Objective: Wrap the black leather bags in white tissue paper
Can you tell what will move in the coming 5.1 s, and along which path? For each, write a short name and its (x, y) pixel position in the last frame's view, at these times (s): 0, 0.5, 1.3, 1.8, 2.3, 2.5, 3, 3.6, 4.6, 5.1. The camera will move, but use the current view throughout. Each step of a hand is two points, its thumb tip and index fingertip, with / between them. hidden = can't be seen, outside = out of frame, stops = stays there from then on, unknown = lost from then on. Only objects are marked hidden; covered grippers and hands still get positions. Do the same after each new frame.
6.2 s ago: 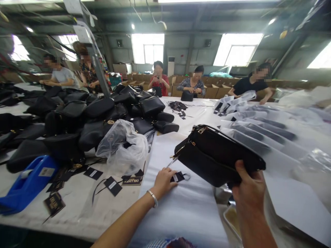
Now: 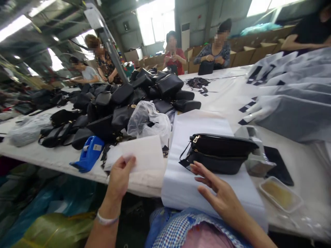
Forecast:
small white tissue sheet: (142, 154) (234, 200) (219, 189) (207, 177) (207, 176) (207, 174) (206, 169) (205, 168) (199, 175) (191, 173)
left hand: (135, 157)/(136, 153) (187, 160)/(185, 151) (192, 161)/(190, 153) (195, 170)/(196, 162) (198, 163)/(194, 158) (197, 164)/(193, 157) (197, 165)/(196, 163) (196, 170)/(193, 163) (193, 166)/(195, 166) (191, 168)/(193, 176)
right hand: (200, 185)/(196, 163) (239, 200)/(233, 195) (223, 187)/(218, 183) (212, 173)/(209, 167) (207, 170)/(203, 166) (207, 167)/(203, 163) (203, 162)/(198, 163) (197, 162)/(195, 163) (216, 168)/(203, 169) (194, 167)/(197, 167)

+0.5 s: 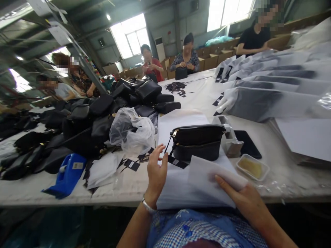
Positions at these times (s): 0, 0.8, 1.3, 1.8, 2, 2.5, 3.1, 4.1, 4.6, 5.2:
small white tissue sheet: (213, 180) (201, 174) (190, 166) (190, 165) (189, 163) (188, 158) (186, 158) (181, 165) (174, 165) (174, 161)
left hand: (168, 153)/(166, 146) (174, 155)/(172, 147) (177, 161)/(177, 154) (180, 155)/(177, 152) (179, 156)/(174, 151) (177, 156)/(177, 155) (178, 161)/(175, 156) (175, 158)/(178, 159) (173, 160)/(176, 168) (171, 162)/(176, 158)
right hand: (215, 178)/(213, 176) (203, 171)/(200, 169) (193, 160)/(191, 157) (188, 160)/(186, 157) (187, 156)/(185, 155) (183, 153)/(181, 155) (178, 154)/(178, 156) (194, 155)/(185, 159) (176, 159)/(180, 159) (174, 156)/(179, 162)

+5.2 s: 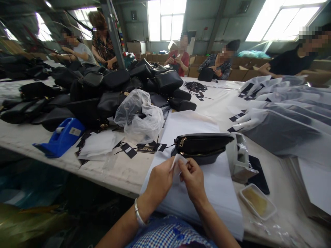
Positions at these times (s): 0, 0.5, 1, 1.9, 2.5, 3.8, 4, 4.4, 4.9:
piece of clear tape: hidden hidden hidden hidden (256, 170) (184, 172) (181, 163) (186, 166) (186, 166)
left hand: (175, 165)/(180, 163) (173, 166)/(176, 152) unknown
right hand: (180, 161)/(182, 168) (181, 161)/(181, 169) (183, 160)/(184, 165) (252, 159)/(247, 161) (263, 177)/(261, 175) (187, 172)/(186, 177) (183, 163)/(184, 171) (192, 168)/(188, 166) (190, 165)/(187, 170)

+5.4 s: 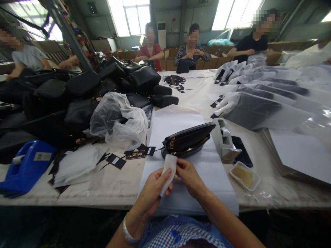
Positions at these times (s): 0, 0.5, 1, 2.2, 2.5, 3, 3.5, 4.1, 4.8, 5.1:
piece of clear tape: hidden hidden hidden (233, 141) (232, 162) (211, 177) (171, 181) (175, 178) hidden hidden
left hand: (171, 169)/(176, 176) (174, 171)/(174, 176) (175, 167)/(177, 168) (173, 180)/(172, 181) (173, 179)/(172, 180) (173, 179)/(173, 180) (171, 184)/(172, 180) (171, 181)/(167, 173) (171, 179)/(166, 167) (171, 178)/(163, 164)
right hand: (169, 162)/(166, 164) (169, 161)/(166, 164) (174, 191)/(173, 188) (238, 144)/(236, 144) (238, 156)/(235, 157) (214, 175)/(212, 176) (173, 179)/(175, 188) (178, 182)/(170, 173) (175, 178)/(168, 172) (174, 174)/(169, 165)

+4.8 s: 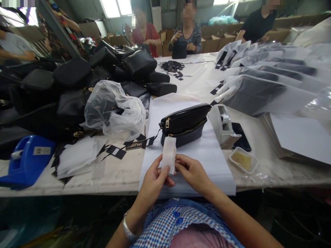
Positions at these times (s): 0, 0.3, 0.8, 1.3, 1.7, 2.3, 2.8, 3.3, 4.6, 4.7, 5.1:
black leather bag with gold zippers: (185, 124) (185, 124) (185, 124) (185, 124) (185, 124) (187, 130) (183, 117) (179, 126) (182, 129) stops
small white tissue sheet: (169, 155) (170, 154) (170, 151) (168, 152) (167, 152) (173, 153) (154, 133) hidden hidden hidden hidden
large white tissue paper sheet: (186, 148) (186, 148) (186, 148) (186, 148) (186, 148) (186, 148) (186, 148) (186, 148) (182, 147) (181, 148) (183, 155)
left hand: (171, 165)/(166, 154) (170, 165)/(163, 152) (172, 167)/(159, 149) (168, 159)/(169, 152) (165, 162)/(165, 152) (173, 154)/(160, 126) (143, 135)/(153, 124) (163, 139)/(164, 121) (173, 128)/(181, 113) (178, 135)/(184, 119) (180, 145)/(183, 131)
right hand: (175, 164)/(168, 158) (174, 161)/(168, 153) (167, 159)/(165, 156) (172, 156)/(167, 154) (192, 140)/(190, 128) (203, 129)/(192, 117) (214, 126)/(195, 114) (195, 118)/(189, 114) (190, 125)/(183, 127) (191, 129)/(183, 130) (196, 147)/(190, 145)

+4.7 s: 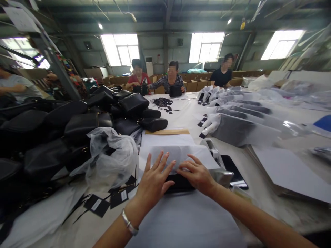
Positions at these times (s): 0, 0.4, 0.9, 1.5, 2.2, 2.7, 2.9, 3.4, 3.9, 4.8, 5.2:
large white tissue paper sheet: (176, 196) (179, 205) (177, 211) (183, 204) (177, 172) (175, 168) (175, 168) (172, 168) (172, 169) stops
piece of clear tape: hidden hidden hidden hidden hidden hidden hidden hidden hidden (232, 187) (220, 174)
left hand: (171, 179)/(176, 161) (174, 190)/(176, 172) (176, 192)/(177, 174) (178, 185)/(175, 171) (162, 174)/(168, 174) (165, 164)/(167, 158) (167, 160)/(167, 154) (176, 172)/(180, 164) stops
right hand: (184, 172)/(177, 172) (192, 194)/(185, 191) (202, 243)/(202, 243) (197, 191)/(197, 194) (190, 171)/(183, 169) (189, 162)/(186, 161) (185, 159)/(184, 155) (186, 156)/(185, 151) (225, 164)/(223, 166) (235, 186)/(234, 188) (227, 176)/(220, 175)

